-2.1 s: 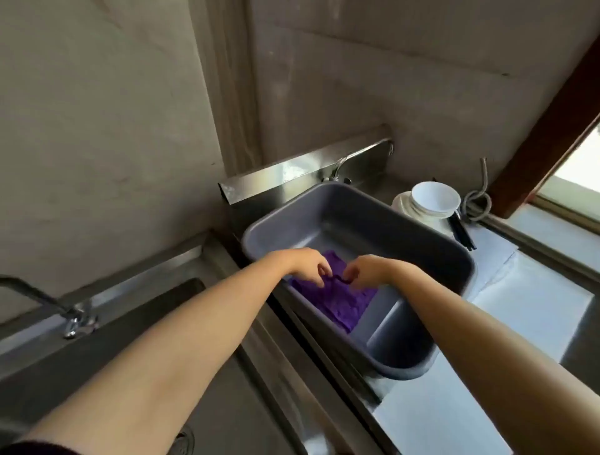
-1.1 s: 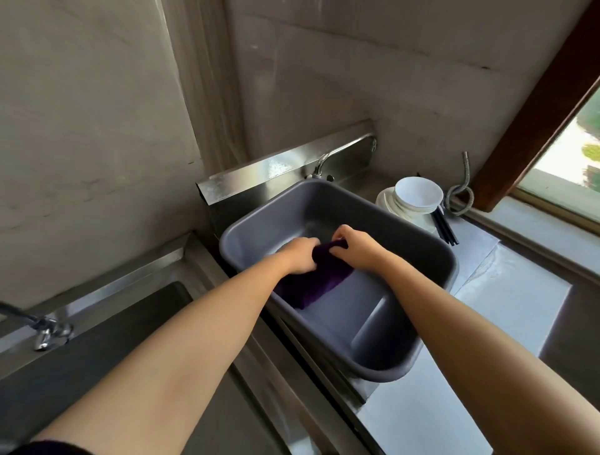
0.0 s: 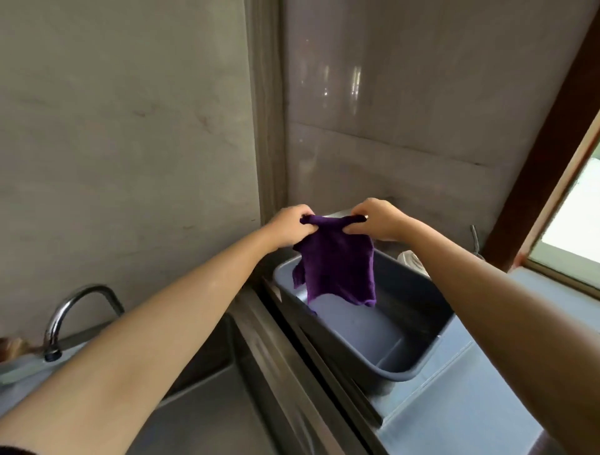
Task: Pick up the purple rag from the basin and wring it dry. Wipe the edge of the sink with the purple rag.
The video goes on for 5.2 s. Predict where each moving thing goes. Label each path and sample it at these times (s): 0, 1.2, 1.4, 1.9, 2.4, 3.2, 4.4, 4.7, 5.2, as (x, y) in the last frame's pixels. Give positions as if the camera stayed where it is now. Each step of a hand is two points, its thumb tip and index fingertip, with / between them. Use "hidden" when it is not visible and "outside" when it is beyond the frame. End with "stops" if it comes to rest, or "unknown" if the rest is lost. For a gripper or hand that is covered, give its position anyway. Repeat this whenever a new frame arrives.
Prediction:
purple rag: (336, 260) outside outside outside outside outside (4, 408) (9, 395) (107, 351)
left hand: (316, 226)/(317, 224) outside outside outside outside outside outside outside outside
right hand: (344, 228)/(350, 227) outside outside outside outside/(8, 422) outside outside (7, 400)/(6, 388) (87, 359)/(104, 344)

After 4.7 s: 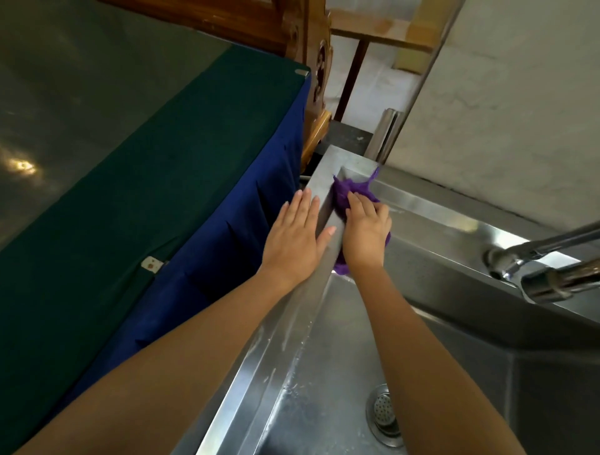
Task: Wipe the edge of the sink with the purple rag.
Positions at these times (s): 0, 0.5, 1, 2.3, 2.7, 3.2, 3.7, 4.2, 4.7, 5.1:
purple rag: (354, 205) (457, 241) (363, 203) (348, 206) (341, 215) (335, 226) (313, 270) (266, 357) outside outside
left hand: (332, 225)/(315, 192) (336, 228)/(316, 192) (341, 229)/(316, 191) (347, 232)/(317, 189) (346, 230)/(317, 193) (337, 233)/(309, 207) (296, 315)/(277, 275) (240, 426)/(228, 362) outside outside
right hand: (353, 210)/(354, 192) (432, 230)/(455, 225) (353, 199)/(351, 180) (332, 153)/(330, 139) (324, 174)/(313, 161) (315, 179)/(302, 177) (280, 220)/(280, 225) (234, 298)/(235, 303) (173, 402)/(180, 400) outside

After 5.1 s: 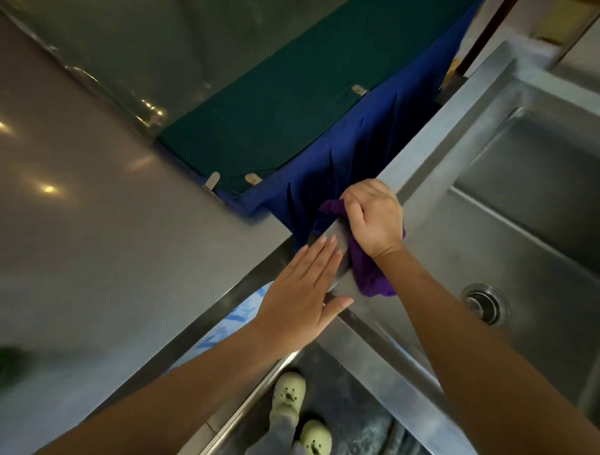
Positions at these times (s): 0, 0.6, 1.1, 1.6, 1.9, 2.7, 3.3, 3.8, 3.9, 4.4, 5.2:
purple rag: (364, 257) (333, 285) (331, 313) (332, 342) (329, 342) (349, 343) (343, 347) (374, 341) (384, 353) (476, 444) outside
left hand: (349, 286)/(332, 250) (332, 321)/(309, 277) (323, 338)/(304, 290) (291, 342)/(297, 295) (336, 252)/(342, 218) (356, 243)/(371, 210) (329, 283)/(332, 245) (339, 296)/(338, 254) (349, 319)/(351, 271) (424, 388)/(429, 334) outside/(554, 430)
right hand: (353, 192)/(344, 206) (319, 232)/(313, 242) (308, 262)/(296, 249) (300, 291)/(303, 256) (293, 323)/(308, 277) (325, 330)/(336, 295) (352, 293)/(378, 267) (352, 331)/(359, 333) (364, 344)/(371, 346) (472, 429)/(475, 429) outside

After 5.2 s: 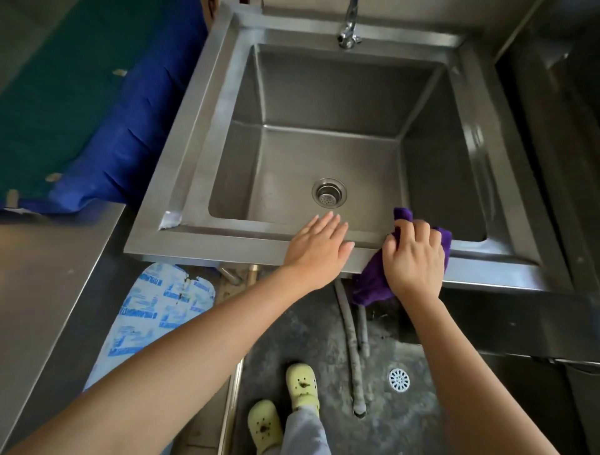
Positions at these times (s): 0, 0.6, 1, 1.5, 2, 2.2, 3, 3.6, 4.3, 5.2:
purple rag: (394, 261) (445, 268) (442, 261) (438, 258) (478, 264) (427, 252) (491, 271) (506, 209) (512, 183) (484, 117)
left hand: (350, 236)/(346, 213) (376, 235)/(368, 219) (387, 235)/(381, 219) (391, 236)/(381, 217) (390, 237)/(382, 218) (387, 236)/(379, 219) (393, 237)/(383, 217) (517, 199)/(514, 173) (518, 171)/(512, 147) (494, 99)/(484, 90)
right hand: (396, 236)/(402, 228) (461, 236)/(481, 223) (440, 240)/(448, 230) (434, 246)/(432, 249) (479, 249)/(481, 255) (417, 246)/(420, 253) (503, 232)/(507, 236) (525, 211)/(526, 195) (535, 196)/(535, 183) (502, 123)/(511, 107)

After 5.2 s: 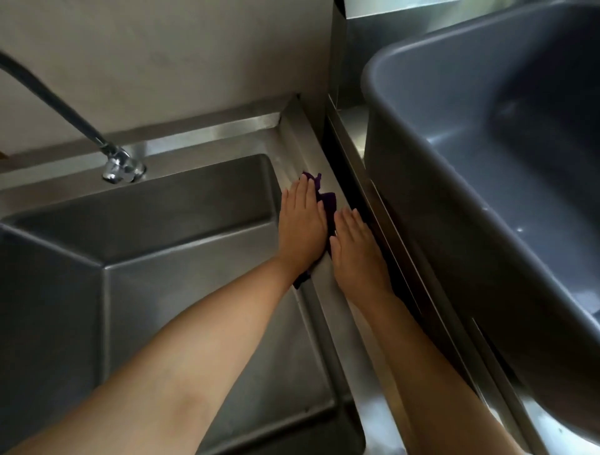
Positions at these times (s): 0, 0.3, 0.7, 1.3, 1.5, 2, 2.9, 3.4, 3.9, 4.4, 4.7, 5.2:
purple rag: (319, 216) (306, 184) (294, 154) (291, 139) (290, 139) (284, 162) (206, 152) (141, 137) (167, 143) (225, 130) (255, 128) (177, 144)
left hand: (317, 198)/(309, 180) (305, 166)/(298, 153) (292, 139)/(286, 128) (289, 130)/(285, 124) (288, 134)/(284, 132) (283, 158)/(281, 167) (184, 125)/(202, 126) (83, 90)/(78, 89) (85, 88)/(95, 106) (87, 85)/(90, 95) stops
right hand: (332, 232)/(338, 203) (317, 203)/(326, 172) (304, 166)/(309, 140) (300, 158)/(305, 133) (299, 157)/(303, 134) (300, 157)/(303, 137) (199, 148)/(207, 120) (140, 136)/(126, 106) (159, 145)/(140, 138) (218, 122)/(228, 116) (246, 130)/(256, 114) (170, 151)/(163, 127)

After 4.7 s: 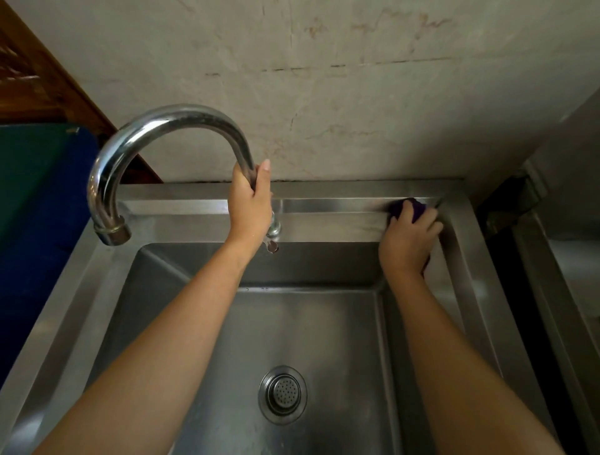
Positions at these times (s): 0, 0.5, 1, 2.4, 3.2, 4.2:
purple rag: (408, 218) (316, 215) (357, 213) (290, 205) (298, 211) (302, 214)
left hand: (265, 161)/(264, 174) (263, 160)/(263, 173) (262, 161)/(263, 178) (261, 165)/(264, 184) (259, 169)/(261, 187) (271, 165)/(267, 181)
right hand: (397, 219)/(412, 201) (307, 222)/(306, 195) (351, 224)/(349, 211) (260, 202)/(254, 211) (308, 215)/(290, 206) (298, 222)/(288, 221)

